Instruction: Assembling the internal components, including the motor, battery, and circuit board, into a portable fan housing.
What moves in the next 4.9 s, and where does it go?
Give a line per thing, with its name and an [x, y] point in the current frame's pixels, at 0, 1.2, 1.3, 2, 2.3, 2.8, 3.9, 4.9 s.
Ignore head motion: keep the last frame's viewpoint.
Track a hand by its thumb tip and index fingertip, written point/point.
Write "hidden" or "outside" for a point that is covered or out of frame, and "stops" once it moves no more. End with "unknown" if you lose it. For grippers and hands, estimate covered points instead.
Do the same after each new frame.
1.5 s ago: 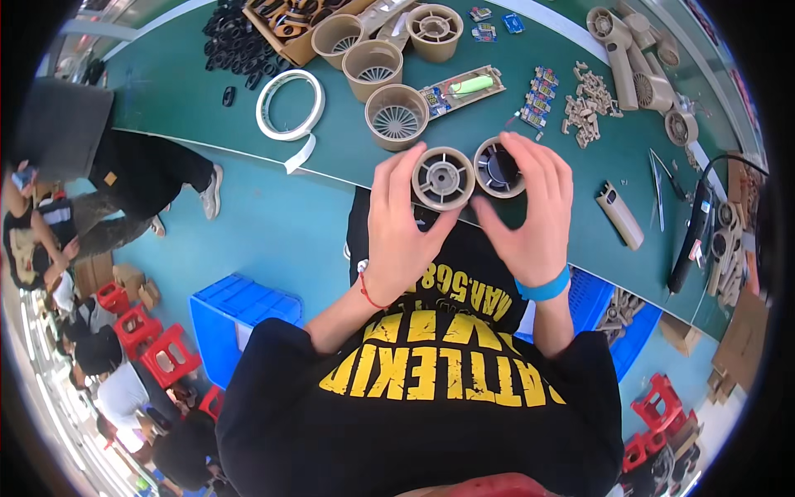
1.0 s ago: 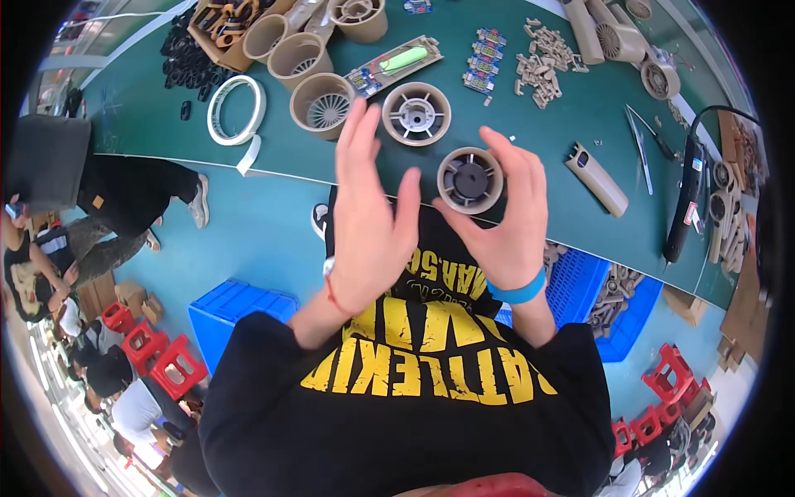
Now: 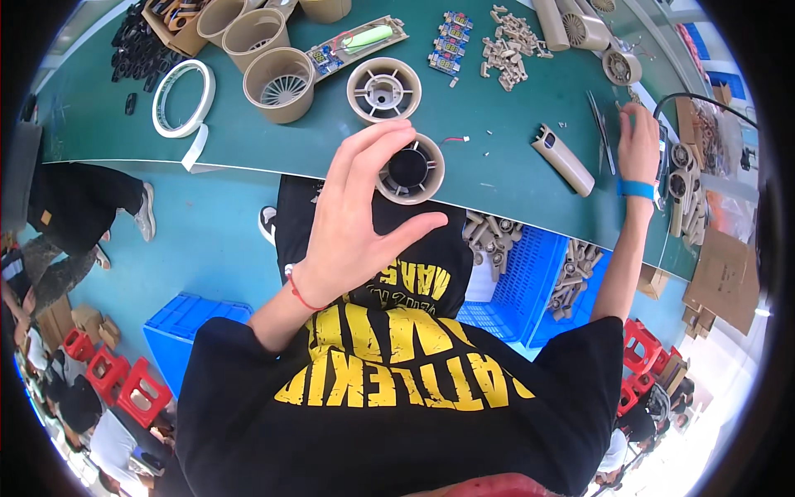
beige spoked fan housing: [409, 169] [418, 162] [419, 161] [419, 162] [414, 161] [414, 165] [404, 251] [388, 208]
round black cap: [407, 168] [419, 161] [420, 159] [424, 166] [418, 169] [416, 170] [436, 254] [505, 116]
small black screwdriver: hidden [458, 170] [458, 170] [453, 173] [450, 171] [530, 127] [595, 121] [595, 121]
left hand: [428, 213]/[413, 136] [423, 199]/[420, 117] [426, 196]/[420, 117] [438, 202]/[434, 125] [433, 203]/[443, 135] [429, 203]/[433, 146] [429, 337]/[450, 175] [418, 250]/[413, 163]
right hand: [624, 115]/[626, 109] [500, 188]/[480, 168] [496, 191]/[478, 171] [488, 189]/[468, 169] [482, 190]/[463, 167] [559, 153]/[544, 129] [455, 266]/[426, 222] [514, 117]/[507, 100]

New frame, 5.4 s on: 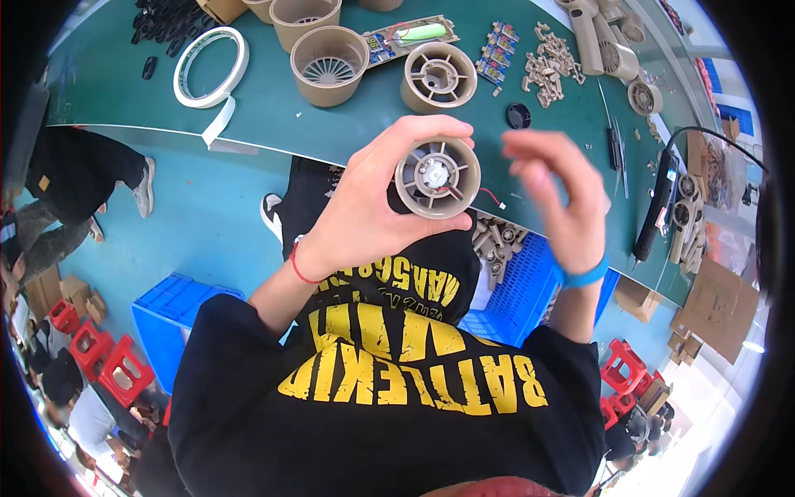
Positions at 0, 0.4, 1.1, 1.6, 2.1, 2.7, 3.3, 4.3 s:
beige spoked fan housing: [437, 176] [431, 151] [425, 214] [376, 182] [439, 152] [444, 153] [459, 152] [457, 156]
black electric screwdriver: [656, 203] [656, 203] [656, 203] [656, 203] [669, 190] [698, 225] [605, 139] [596, 143]
small white motor with wires: [434, 173] hidden hidden [370, 179] [440, 151] [441, 151] [454, 151] [453, 154]
left hand: [463, 226]/[468, 130] [372, 106]/[448, 101] [400, 233]/[415, 161] [411, 212]/[339, 110] [452, 205]/[443, 99] [455, 180]/[454, 109] [471, 180]/[468, 108] [472, 181]/[467, 112]
right hand: [513, 174]/[510, 138] [480, 222]/[501, 194] [428, 244]/[445, 209] [562, 214]/[579, 195] [662, 194]/[682, 194] [746, 239]/[728, 182] [734, 267]/[680, 68] [739, 259]/[661, 65]

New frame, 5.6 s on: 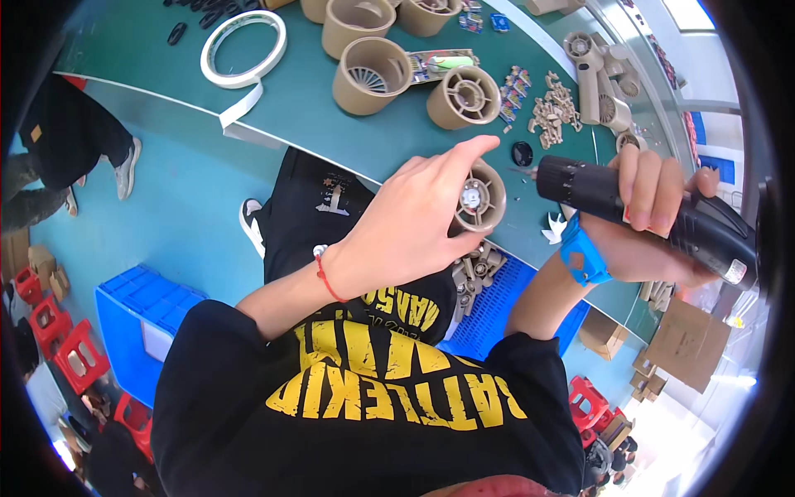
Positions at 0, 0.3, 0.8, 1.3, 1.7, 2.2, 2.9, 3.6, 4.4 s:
beige spoked fan housing: [476, 198] [477, 191] [477, 193] [484, 193] [482, 193] [484, 195] [497, 203] [490, 210] [482, 223]
black electric screwdriver: [646, 209] [629, 235] [619, 213] [617, 207] [615, 204] [616, 204] [626, 195] [639, 230] [650, 246]
small white motor with wires: [471, 196] [472, 189] [474, 191] [480, 191] [480, 191] [481, 191] [493, 203] [487, 209] [479, 222]
left hand: [475, 227]/[497, 145] [473, 220]/[500, 157] [478, 218]/[497, 162] [483, 216]/[501, 164] [483, 215]/[501, 163] [481, 217]/[502, 164] [496, 235]/[509, 146] [485, 238]/[514, 186] [486, 260]/[513, 176]
right hand: [721, 300]/[711, 196] [708, 330]/[704, 219] [698, 330]/[678, 190] [705, 318]/[673, 183] [710, 315]/[672, 185] [720, 313]/[657, 181] [693, 273]/[673, 153] [712, 295]/[692, 194] [708, 328]/[717, 224]

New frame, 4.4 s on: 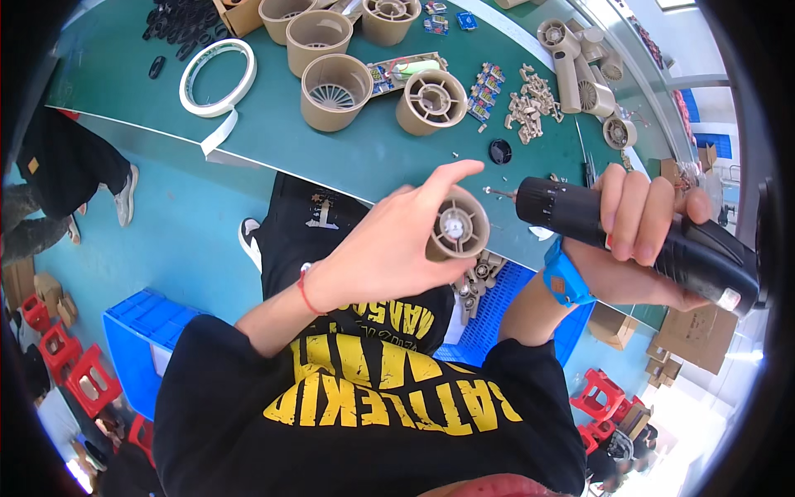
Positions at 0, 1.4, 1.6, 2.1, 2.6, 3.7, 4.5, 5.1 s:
beige spoked fan housing: [456, 226] [439, 187] [444, 191] [428, 185] [443, 182] hidden hidden hidden
black electric screwdriver: [636, 230] [644, 201] stops
small white motor with wires: [453, 226] [436, 187] [438, 190] [415, 182] [421, 178] [553, 172] [453, 167] [445, 168]
beige fan shell with handle: [319, 39] [319, 39] [319, 39] [319, 39] [319, 39] [319, 39] [319, 39] [301, 52]
left hand: [465, 263]/[483, 175] [465, 259]/[449, 140] [462, 259]/[445, 128] [440, 257]/[419, 122] [441, 238]/[430, 122] [119, 56]/[91, 58] [352, 42]/outside [294, 32]/[287, 17]
right hand: [709, 311]/[704, 196] [562, 229]/[576, 200] [455, 247]/[461, 225] [428, 236]/[443, 213] [443, 208]/[465, 180] [586, 172]/[575, 175] [474, 162]/[469, 166] [463, 163]/[461, 167]

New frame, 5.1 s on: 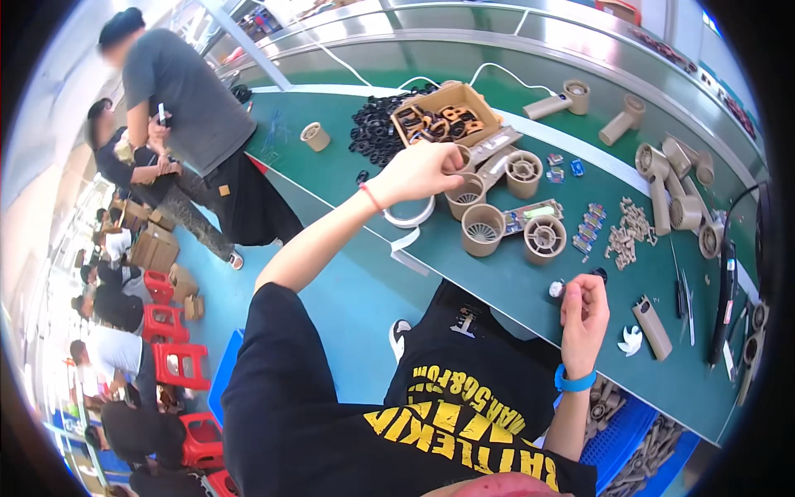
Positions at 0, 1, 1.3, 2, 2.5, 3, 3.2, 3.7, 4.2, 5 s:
beige spoked fan housing: [523, 173] [523, 173] [523, 173] [500, 164] [469, 187] [410, 164] [317, 140] hidden hidden hidden
small white motor with wires: [556, 290] [557, 289] [551, 287] [555, 292] [560, 293] [568, 295] [571, 294] [569, 293] [570, 285] [577, 303]
beige fan shell with handle: [460, 159] hidden hidden [299, 130] stops
beige fan shell with handle: [466, 194] [312, 139] stops
left hand: [462, 177]/[457, 165] [302, 134]/[299, 133] [350, 100]/[341, 90] [493, 187]/[514, 139] [461, 214]/[481, 145] [413, 193]/[401, 121] [334, 150]/[305, 128] [362, 142]/[339, 119] [362, 455]/[352, 439] [520, 252]/[563, 237]
right hand: [570, 285]/[569, 289] [574, 283]/[572, 288] [566, 280]/[564, 285] [570, 286]/[568, 290] [579, 285]/[573, 289] [593, 285]/[583, 292] [595, 284]/[586, 292] [593, 284]/[584, 287] [595, 283]/[585, 285] [615, 304]/[597, 305]

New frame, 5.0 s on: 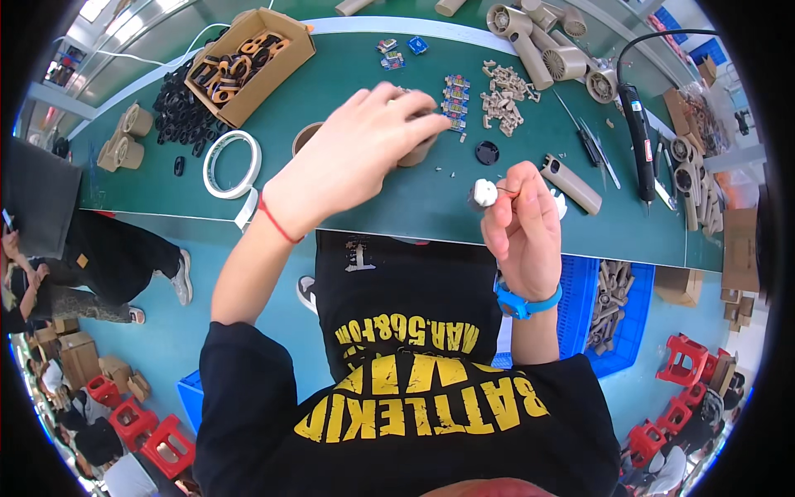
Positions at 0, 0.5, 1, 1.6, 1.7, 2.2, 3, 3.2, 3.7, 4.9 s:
beige spoked fan housing: [416, 134] [409, 213] [414, 213] [417, 211] [416, 212] [414, 211] [402, 207] [400, 209] [387, 213] [384, 209]
small white motor with wires: [484, 193] [424, 213] [410, 212] [411, 209] [411, 212] [410, 211] [407, 205] [406, 203] hidden hidden
left hand: [387, 159]/[434, 123] [429, 228]/[392, 190] [438, 221]/[391, 190] [439, 222]/[401, 178] [435, 223]/[400, 176] [435, 227]/[404, 174] [408, 218]/[413, 204] [397, 216]/[401, 207] [382, 219]/[389, 213] [382, 213]/[386, 204]
right hand: [534, 179]/[511, 187] [469, 194]/[451, 202] [443, 205]/[446, 203] [430, 207]/[437, 200] [428, 210]/[436, 204] [448, 217]/[446, 204] [429, 220]/[428, 202] [423, 223]/[425, 194] [409, 241]/[411, 193] [393, 240]/[401, 185]

